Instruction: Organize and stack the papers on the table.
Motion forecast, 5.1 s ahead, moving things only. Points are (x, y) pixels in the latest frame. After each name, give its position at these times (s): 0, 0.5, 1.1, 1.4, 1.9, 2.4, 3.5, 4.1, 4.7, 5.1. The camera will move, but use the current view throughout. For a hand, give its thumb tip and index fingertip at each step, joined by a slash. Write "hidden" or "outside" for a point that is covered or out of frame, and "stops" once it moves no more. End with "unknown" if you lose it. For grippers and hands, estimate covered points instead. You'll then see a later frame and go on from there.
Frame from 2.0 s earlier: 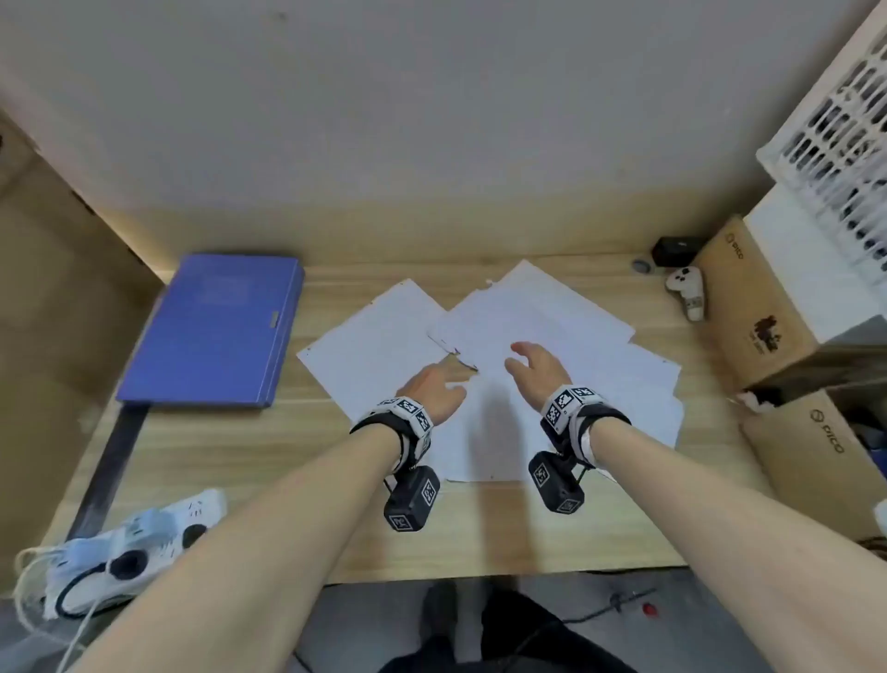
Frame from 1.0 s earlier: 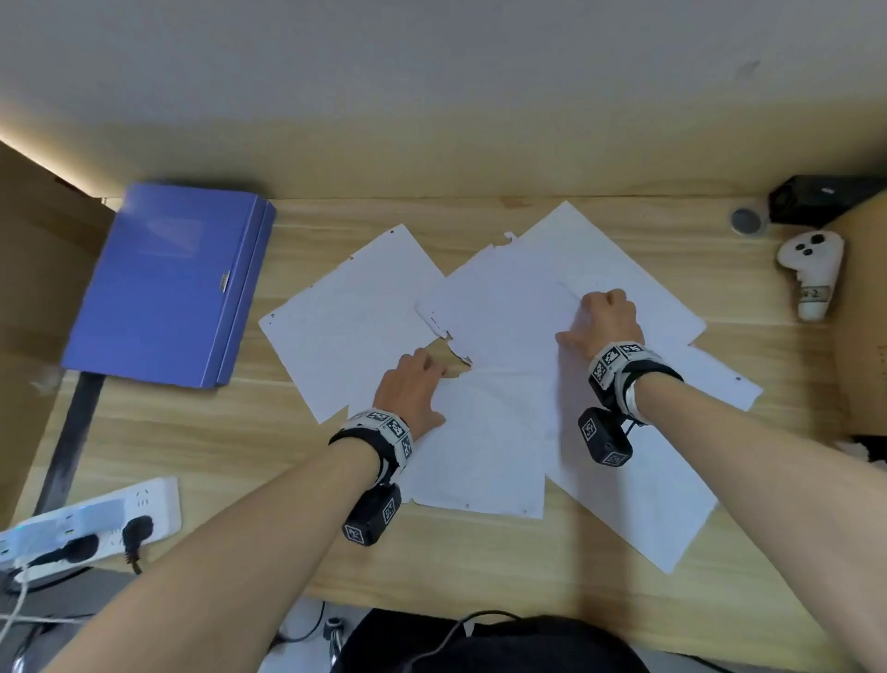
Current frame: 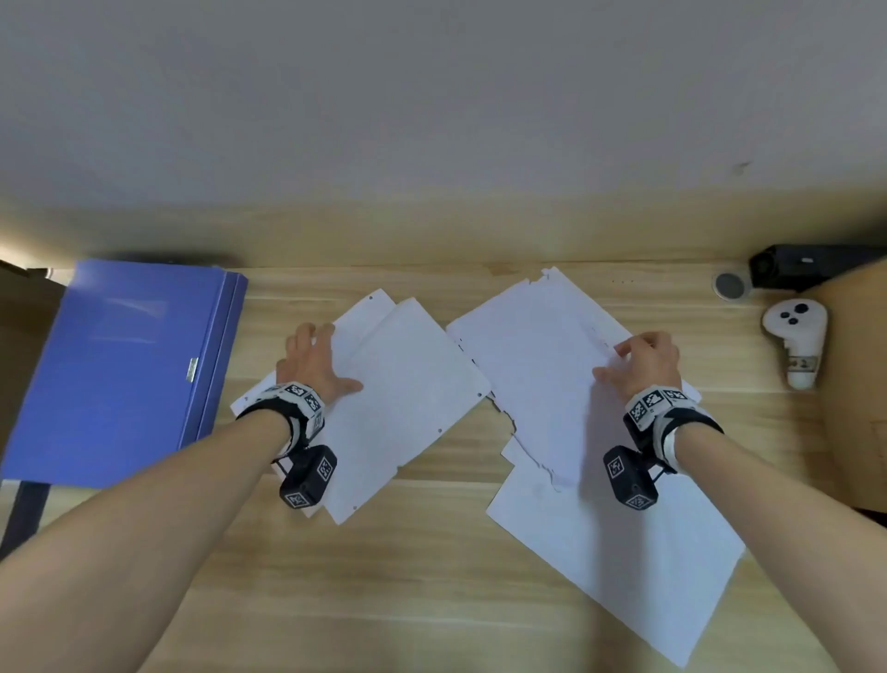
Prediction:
white papers with printed table form: (547, 368) (541, 369) (558, 346) (502, 331) (383, 463) (411, 478) (437, 460) (441, 475) (367, 616) (367, 616)
white hole-punched text sheets: (381, 402) (390, 391) (370, 397) (381, 435) (300, 459) stops
white papers with printed map: (631, 534) (631, 534) (631, 534) (631, 534) (631, 534) (631, 534) (627, 534) (621, 559) (475, 394) (429, 500)
left hand: (359, 388)/(330, 338) (344, 373)/(333, 347) (347, 450)/(365, 445) (377, 516)/(390, 475) (329, 540)/(350, 520) (362, 506)/(372, 491) (411, 477)/(422, 403) (431, 493)/(419, 415) (408, 465)/(397, 433) (320, 484)/(342, 503)
right hand: (603, 374)/(619, 362) (609, 369)/(618, 348) (619, 355)/(640, 364) (564, 378)/(585, 382) (398, 520)/(409, 505) (473, 482)/(479, 481) (614, 449)/(651, 413) (622, 478)/(627, 456) (533, 412)/(556, 424) (428, 537)/(428, 535)

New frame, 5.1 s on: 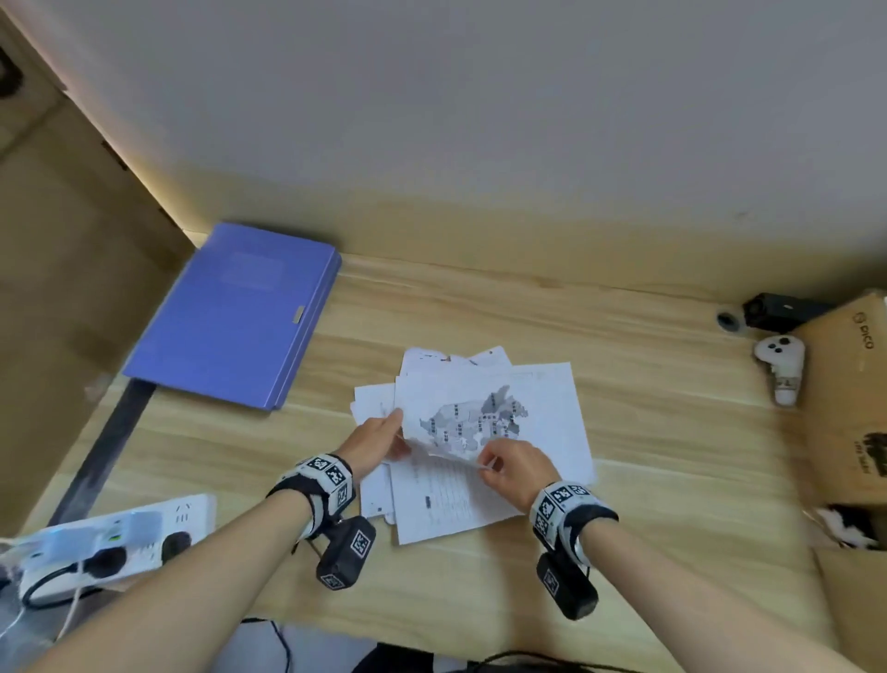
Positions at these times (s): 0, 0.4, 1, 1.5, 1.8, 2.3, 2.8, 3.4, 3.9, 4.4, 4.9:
white papers with printed table form: (443, 511) (443, 511) (443, 511) (443, 511) (443, 511) (443, 511) (443, 511) (476, 453) (469, 420) (462, 424) (441, 445)
white hole-punched text sheets: (374, 413) (374, 413) (374, 413) (374, 413) (374, 413) (374, 413) (374, 413) (384, 443) (390, 458) (384, 457) (386, 382)
white papers with printed map: (496, 423) (492, 432) (473, 437) (476, 448) (479, 452) (490, 447) (621, 462) (643, 461) stops
left hand: (402, 409)/(407, 439) (418, 465)/(422, 445) (410, 466)/(410, 441) (408, 454)/(408, 445) (409, 441)/(415, 427) (424, 418)/(427, 384) (433, 441)/(456, 380) (373, 409)/(363, 382) (382, 424)/(374, 413) (378, 421)/(376, 414) (384, 389)/(372, 381)
right hand: (482, 467)/(482, 468) (464, 479)/(470, 469) (484, 400)/(488, 397) (469, 409)/(473, 389) (482, 414)/(493, 401) (521, 397)/(529, 395) (673, 443)/(682, 424) (470, 426)/(471, 389) (490, 391)/(498, 352) (486, 380)/(487, 355) (455, 396)/(456, 394)

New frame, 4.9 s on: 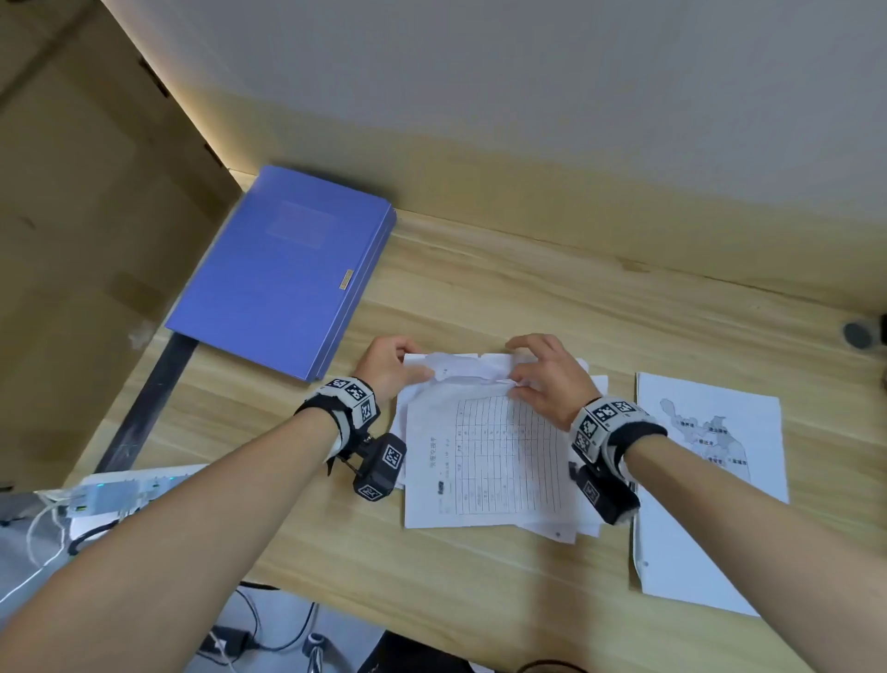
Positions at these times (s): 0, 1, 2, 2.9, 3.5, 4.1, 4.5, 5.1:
white papers with printed table form: (496, 455) (495, 451) (556, 399) (498, 422) (631, 425) (726, 506) (720, 475) (737, 418)
white hole-punched text sheets: (437, 368) (418, 363) (418, 388) hidden hidden hidden hidden hidden
left hand: (433, 375)/(421, 365) (436, 359)/(404, 359) (362, 360)/(371, 347) (433, 427)/(434, 438) (567, 453)/(569, 431) (656, 475)/(656, 475) (648, 458)/(655, 437) (649, 392)/(641, 350)
right hand: (513, 393)/(514, 390) (507, 396)/(510, 392) (628, 388)/(630, 395) (555, 418)/(558, 422) (670, 429)/(680, 436) (771, 509)/(803, 497) (733, 476)/(740, 463) (744, 414)/(759, 383)

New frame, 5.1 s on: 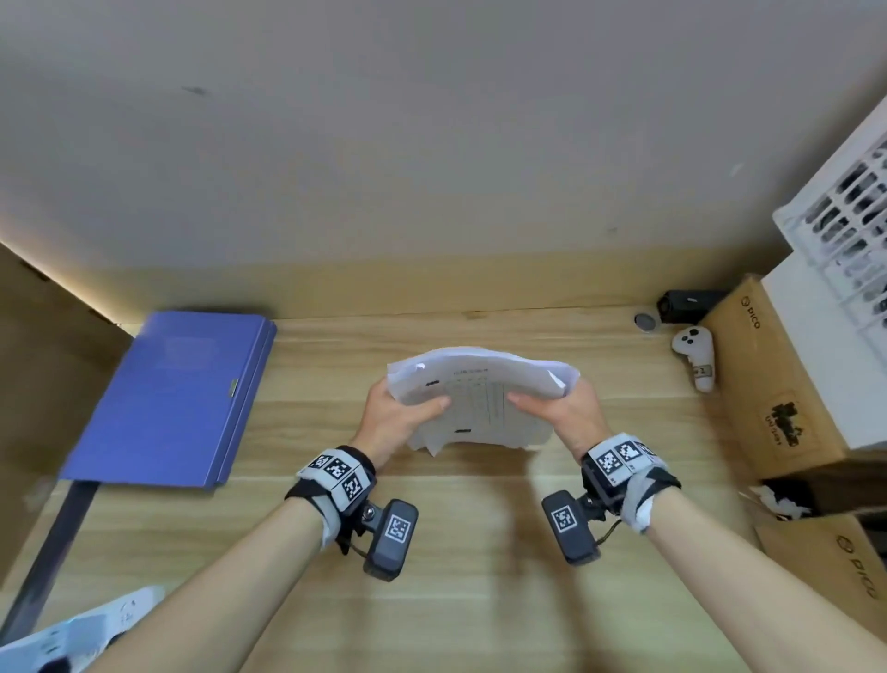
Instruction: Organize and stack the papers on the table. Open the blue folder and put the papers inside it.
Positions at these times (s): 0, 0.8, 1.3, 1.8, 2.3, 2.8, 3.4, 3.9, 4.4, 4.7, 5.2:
white papers with printed table form: (481, 398) (486, 415) (500, 421) (512, 416) (509, 455) (509, 453) (520, 440) stops
blue box folder: (170, 397) (170, 397) (170, 397) (170, 397) (170, 397) (170, 397) (170, 397) (189, 394) (290, 394) (353, 423) (365, 453)
left hand: (446, 402)/(436, 374) (448, 391)/(439, 376) (472, 420)/(464, 398) (470, 418)/(465, 404) (470, 452)/(466, 444) (387, 422)/(389, 410) (183, 401)/(183, 386) (154, 401)/(97, 399) (238, 414)/(214, 397) (306, 443)/(285, 425) (391, 487)/(372, 451)
right hand: (509, 397)/(513, 373) (525, 391)/(536, 366) (522, 423)/(541, 387) (541, 399)/(546, 390) (560, 424)/(560, 411) (523, 420)/(532, 393) (305, 402)/(304, 395) (224, 417)/(253, 396) (341, 421)/(356, 394) (405, 451)/(413, 423) (443, 457)/(442, 449)

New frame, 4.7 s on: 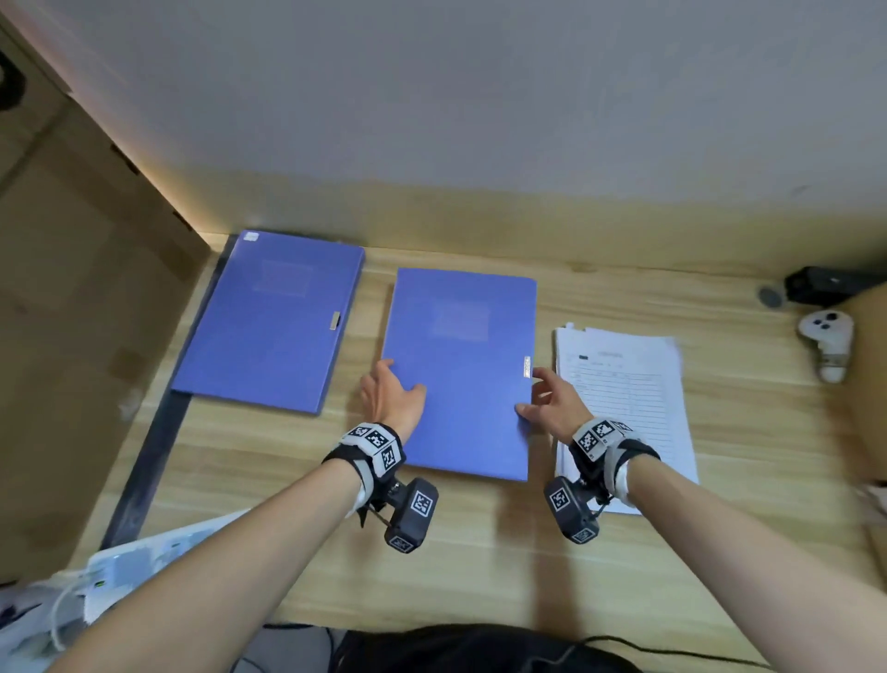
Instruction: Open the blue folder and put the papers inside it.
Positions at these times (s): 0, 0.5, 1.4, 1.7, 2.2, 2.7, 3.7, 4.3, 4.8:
white papers with printed table form: (626, 409) (626, 409) (626, 409) (626, 409) (626, 409) (626, 409) (611, 422) (630, 389) (523, 362)
blue box folder: (460, 370) (466, 402) (476, 400) (475, 403) (418, 390) (412, 391) (391, 387) stops
left hand: (416, 387)/(390, 364) (502, 443)/(475, 401) (552, 419)/(528, 417) (486, 401)/(489, 391) (336, 358)/(305, 288) (363, 422)/(358, 379) (604, 410)/(580, 390) (603, 380)/(574, 375) (474, 371)/(477, 364)
right hand: (518, 407)/(523, 378) (560, 419)/(555, 410) (604, 422)/(594, 417) (528, 416)/(513, 399) (495, 431)/(490, 382) (515, 435)/(518, 372) (662, 421)/(671, 420) (686, 391)/(687, 376) (576, 349)/(572, 342)

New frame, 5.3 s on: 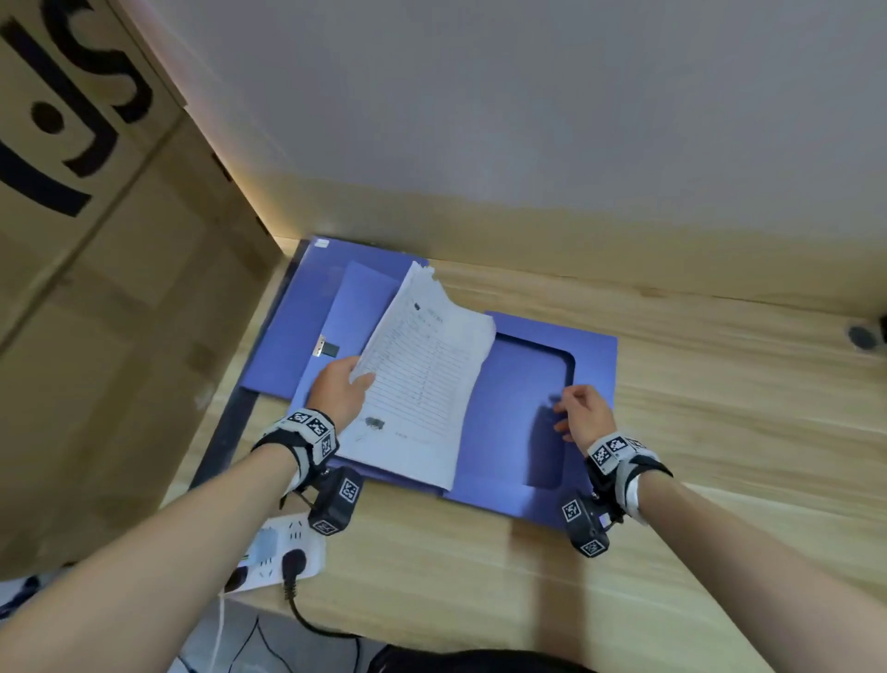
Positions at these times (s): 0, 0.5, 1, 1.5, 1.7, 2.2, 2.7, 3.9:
white papers with printed table form: (419, 377) (430, 382) (468, 401) (508, 410) (510, 409) (516, 409) (533, 413) (533, 417)
blue box folder: (492, 409) (494, 410) (450, 399) (454, 398) (452, 398) (451, 398) (459, 402) (471, 396)
left hand: (373, 371)/(374, 374) (385, 377)/(383, 372) (422, 401)/(422, 398) (470, 404)/(464, 401) (476, 400)/(469, 395) (477, 396)/(457, 370) (505, 414)/(481, 384) (371, 430)/(333, 385)
right hand: (566, 395)/(563, 396) (563, 394)/(556, 398) (563, 399)/(558, 403) (574, 406)/(567, 401) (580, 405)/(572, 399) (576, 401)/(568, 401) (597, 411)/(585, 397) (589, 483)/(585, 449)

